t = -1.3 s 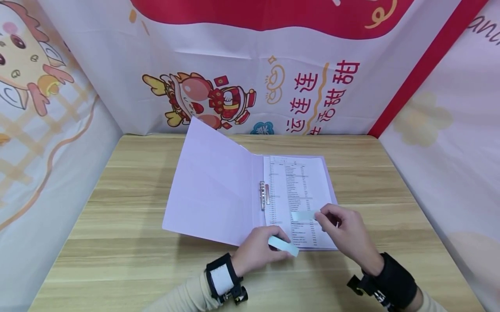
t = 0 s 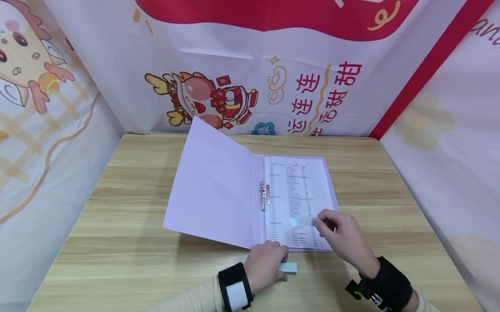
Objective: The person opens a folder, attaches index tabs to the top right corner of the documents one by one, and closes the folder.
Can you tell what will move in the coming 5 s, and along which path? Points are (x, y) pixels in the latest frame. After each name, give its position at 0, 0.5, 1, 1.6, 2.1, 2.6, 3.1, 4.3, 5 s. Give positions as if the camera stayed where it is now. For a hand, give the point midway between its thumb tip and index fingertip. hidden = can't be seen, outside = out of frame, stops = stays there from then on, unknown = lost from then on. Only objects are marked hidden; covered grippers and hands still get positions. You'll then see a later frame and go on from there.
light blue index tab: (302, 221) (312, 207) (332, 173) (329, 160) (326, 164) (326, 165) (325, 166) hidden hidden
left hand: (282, 272) (292, 246) (300, 182) (309, 159) (313, 176) (317, 181) stops
right hand: (309, 222) (320, 207) (336, 174) (334, 161) (330, 164) (329, 166) (329, 167) (324, 167) (317, 167)

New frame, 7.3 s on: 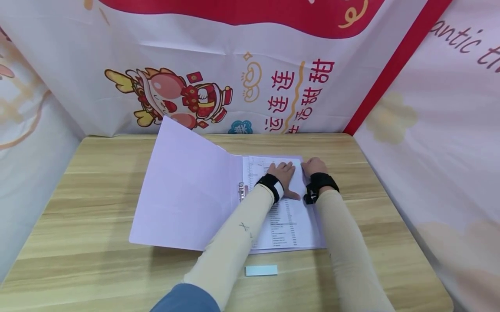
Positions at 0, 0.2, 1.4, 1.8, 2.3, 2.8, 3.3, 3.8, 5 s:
light blue index tab: hidden hidden (305, 162) (305, 161) (305, 161) (305, 161) (305, 161) (305, 161) (306, 148)
white printed document page: (284, 205) (284, 205) (284, 205) (284, 205) (284, 205) (284, 205) (283, 200) (283, 198) (283, 188)
left hand: (293, 182) (294, 182) (291, 184) (289, 209) (285, 223) (284, 223) (282, 222) (288, 223) (279, 209)
right hand: (301, 166) (301, 166) (310, 167) (312, 186) (313, 210) (312, 217) (310, 218) (308, 215) (305, 198)

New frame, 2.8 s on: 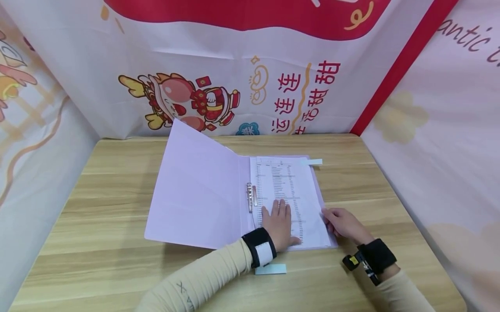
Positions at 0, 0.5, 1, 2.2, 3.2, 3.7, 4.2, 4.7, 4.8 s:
light blue index tab: (312, 161) (312, 161) (312, 161) (313, 148) (205, 148) (205, 164) stops
white printed document page: (291, 199) (291, 199) (291, 197) (291, 188) (231, 197) (225, 206) (225, 213) stops
left hand: (291, 222) (290, 221) (296, 223) (286, 209) (207, 214) (199, 226) (197, 237) stops
right hand: (319, 217) (317, 218) (315, 215) (312, 198) (233, 184) (219, 194) (220, 202) stops

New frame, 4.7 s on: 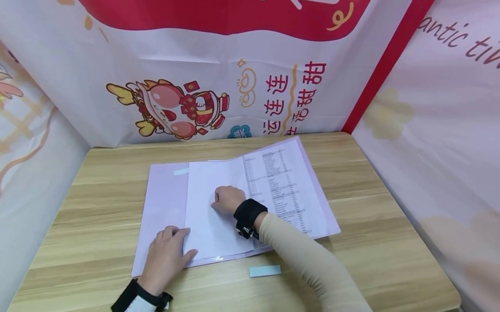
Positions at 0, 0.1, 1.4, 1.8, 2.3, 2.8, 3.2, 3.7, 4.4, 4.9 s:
light blue index tab pad: (265, 270) (265, 270) (265, 270) (265, 270) (265, 270) (264, 271) (266, 268) (271, 269) (278, 259) (280, 233)
white printed document page: (216, 215) (216, 215) (220, 202) stops
left hand: (189, 241) (188, 240) (201, 225) (215, 227) (249, 238) (249, 233) (247, 237) (248, 237) (248, 237) (252, 224)
right hand: (212, 205) (212, 205) (231, 199) (250, 209) (268, 242) (272, 263) (273, 268) (277, 270) (284, 262) (287, 231)

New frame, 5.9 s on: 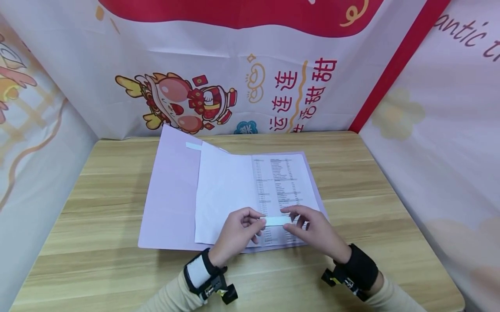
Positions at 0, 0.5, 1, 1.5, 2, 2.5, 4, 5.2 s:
light blue index tab pad: (276, 221) (275, 221) (275, 220) (276, 221) (269, 220) (271, 227) (272, 231) (277, 250)
light blue index tab: hidden hidden hidden (279, 219) (273, 217) (272, 219) (281, 222) (291, 211)
left hand: (262, 219) (261, 218) (261, 219) (265, 218) (259, 212) (273, 229) (270, 234) (281, 254)
right hand: (278, 219) (278, 219) (282, 220) (284, 217) (277, 216) (277, 217) (291, 218) (300, 208)

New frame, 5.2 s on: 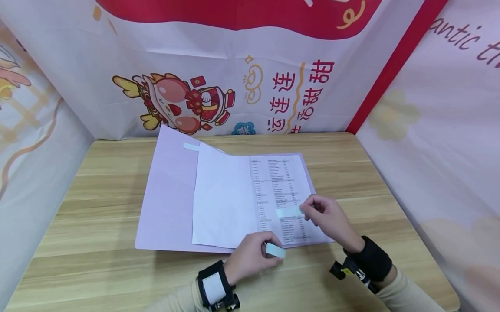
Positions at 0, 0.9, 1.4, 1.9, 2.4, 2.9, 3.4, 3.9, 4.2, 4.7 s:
light blue index tab pad: (274, 250) (273, 272) (269, 274) stops
light blue index tab: (289, 211) (294, 210) (304, 193) (310, 166) (307, 159) (304, 160) (303, 161) stops
left hand: (278, 255) (269, 276) (281, 239) (289, 167) (289, 164) (292, 177) (293, 179) stops
right hand: (297, 209) (301, 208) (310, 192) (316, 166) (313, 157) (308, 159) stops

